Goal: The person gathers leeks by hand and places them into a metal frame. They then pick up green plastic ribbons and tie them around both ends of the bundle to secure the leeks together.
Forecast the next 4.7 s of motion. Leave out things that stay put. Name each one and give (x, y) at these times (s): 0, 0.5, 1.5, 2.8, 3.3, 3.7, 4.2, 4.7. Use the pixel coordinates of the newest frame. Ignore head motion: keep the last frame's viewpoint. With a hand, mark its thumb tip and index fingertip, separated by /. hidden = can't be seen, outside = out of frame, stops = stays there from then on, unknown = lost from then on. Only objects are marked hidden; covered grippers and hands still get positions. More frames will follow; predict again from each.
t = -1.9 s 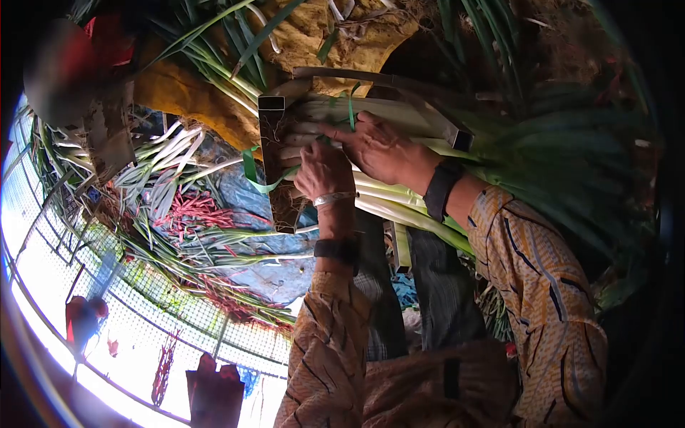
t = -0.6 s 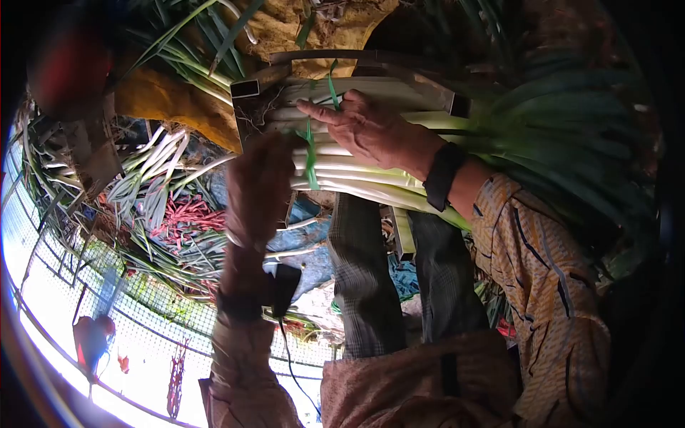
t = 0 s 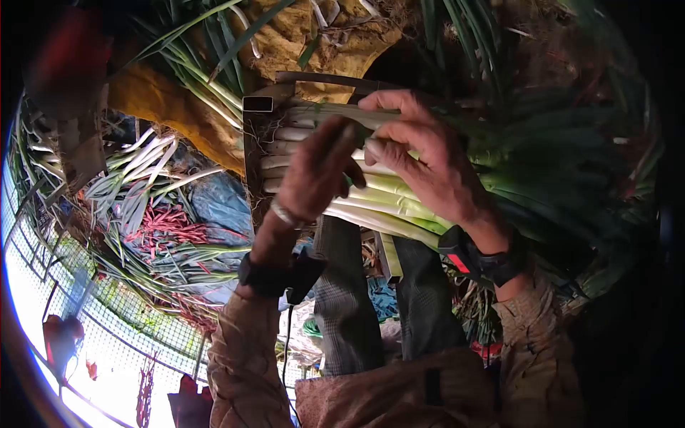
green plastic ribbon: (361, 137) (290, 110) (317, 119) (317, 131) (320, 135) (316, 127) (332, 148) (321, 148)
left hand: (324, 119)/(336, 119) (212, 105)/(234, 99) (312, 135)/(297, 120) (310, 145)/(284, 126) (307, 149)/(301, 142) (307, 150)/(302, 145) (327, 243)/(324, 235) (257, 221)/(281, 237)
right hand: (369, 148)/(365, 133) (304, 119)/(297, 124) (316, 130)/(319, 115) (323, 150)/(323, 140) (322, 140)/(318, 130) (332, 116)/(320, 112) (328, 86)/(321, 84) (311, 90)/(302, 90)

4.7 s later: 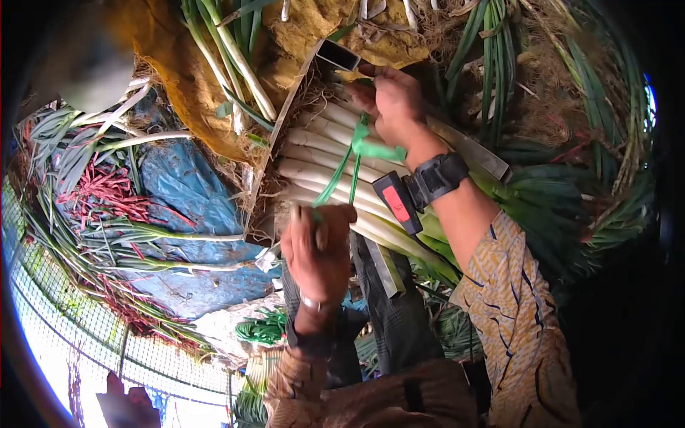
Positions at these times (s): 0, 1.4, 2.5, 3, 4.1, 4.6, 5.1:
bundle of trimmed leeks: (476, 193) (498, 209) (505, 213) (499, 217) (500, 214) (568, 240) (557, 240)
left hand: (296, 206)/(321, 235) (337, 154)/(327, 152) (354, 163)/(335, 167) (330, 171)/(328, 163) (350, 164)/(330, 139) (540, 206)/(546, 177) (526, 243)/(526, 216)
right hand: (372, 71)/(358, 68) (509, 224)/(507, 195) (504, 225)/(505, 199) (505, 223)/(505, 199) (497, 227)/(501, 199) (552, 186)/(555, 162) (538, 256)/(543, 247)

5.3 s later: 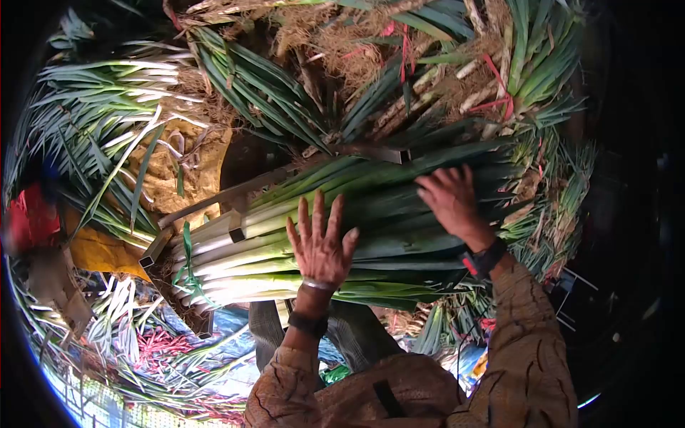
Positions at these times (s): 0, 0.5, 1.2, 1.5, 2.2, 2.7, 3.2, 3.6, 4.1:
bundle of trimmed leeks: (359, 225) (364, 202) (376, 238) (386, 247) (393, 212) (371, 198) (322, 226) (304, 239) (298, 242)
left hand: (358, 228)/(340, 196) (359, 203)/(352, 177) (359, 198)/(346, 177) (363, 199)/(345, 176) (403, 249)/(389, 198) (396, 227)/(393, 186) (395, 241)/(391, 190) (295, 260)/(274, 237) (287, 262)/(269, 247)
right hand: (424, 194)/(424, 178) (390, 213)/(389, 181) (393, 315)/(380, 307) (421, 291)/(417, 280) (425, 218)/(447, 236) (411, 218)/(439, 227) (432, 263)/(444, 249) (329, 262)/(323, 235) (300, 238)/(287, 228)

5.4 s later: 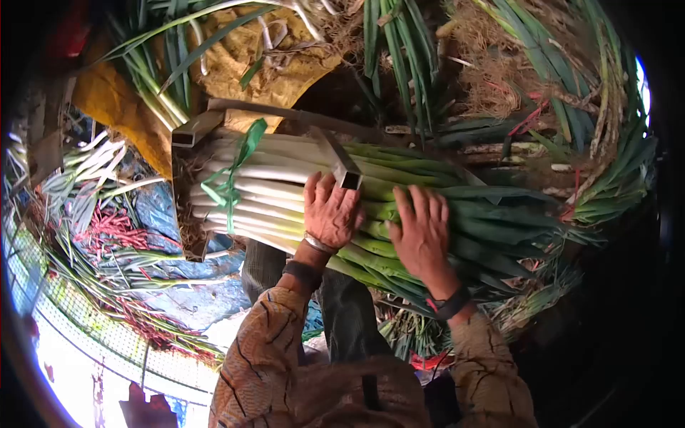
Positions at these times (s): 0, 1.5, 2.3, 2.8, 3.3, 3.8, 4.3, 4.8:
bundle of trimmed leeks: (377, 209) (365, 208) (358, 227) stops
left hand: (359, 211)/(360, 184) (351, 202)/(349, 180) (241, 318)/(234, 312) (269, 313)/(256, 300) (268, 329)/(267, 320) (283, 343)/(282, 336) (297, 327)/(300, 322) (279, 333)/(280, 332)
right hand: (390, 224)/(401, 189) (388, 227)/(397, 194) (388, 227)/(391, 198) (386, 223)/(392, 194) (384, 223)/(389, 195) (383, 222)/(387, 193) (435, 185)/(434, 161) (395, 207)/(390, 183)

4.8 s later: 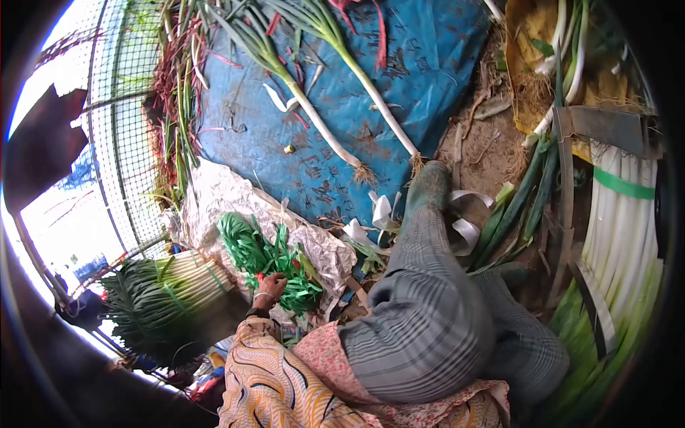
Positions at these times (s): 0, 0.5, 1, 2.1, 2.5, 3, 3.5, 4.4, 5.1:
bunch of green ribbons: (268, 262) (253, 272) (254, 264) (237, 297) (244, 290) (251, 260) hidden hidden hidden
left hand: (285, 280)/(284, 278) (255, 279)/(240, 276) (268, 269)/(254, 270) (258, 333)/(242, 300) (266, 325)/(252, 294) (269, 289)/(257, 266) (279, 243)/(273, 228) outside outside

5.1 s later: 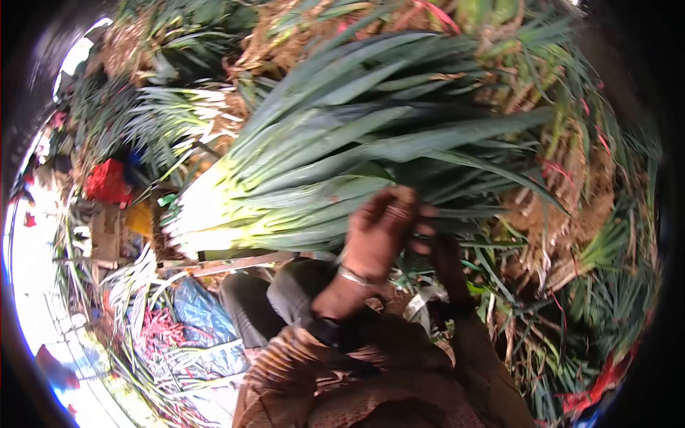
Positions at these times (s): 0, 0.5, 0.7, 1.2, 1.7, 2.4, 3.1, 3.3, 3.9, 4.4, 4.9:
green plastic ribbon: hidden hidden (434, 260) (427, 286) (401, 358) (292, 358) (322, 376) (318, 379) (351, 354) (371, 359) (340, 367)
left hand: (408, 195)/(416, 194) (323, 239)/(325, 196) (362, 256)/(339, 196) (449, 303)/(462, 277) (351, 379)/(352, 365) (270, 375)/(264, 364) (279, 377)/(284, 371) (274, 377)/(276, 372) (283, 358)/(285, 352) (289, 362)/(287, 356) (282, 368)/(281, 364)
right hand: (423, 244)/(424, 236) (424, 236)/(424, 229) (461, 267)/(462, 265) (445, 305)/(445, 292) (455, 346)/(438, 324) (340, 252)/(333, 207) (332, 199)/(344, 189) (337, 200)/(342, 185) (343, 197)/(347, 176) (355, 220)/(349, 210) (396, 265)/(397, 259)

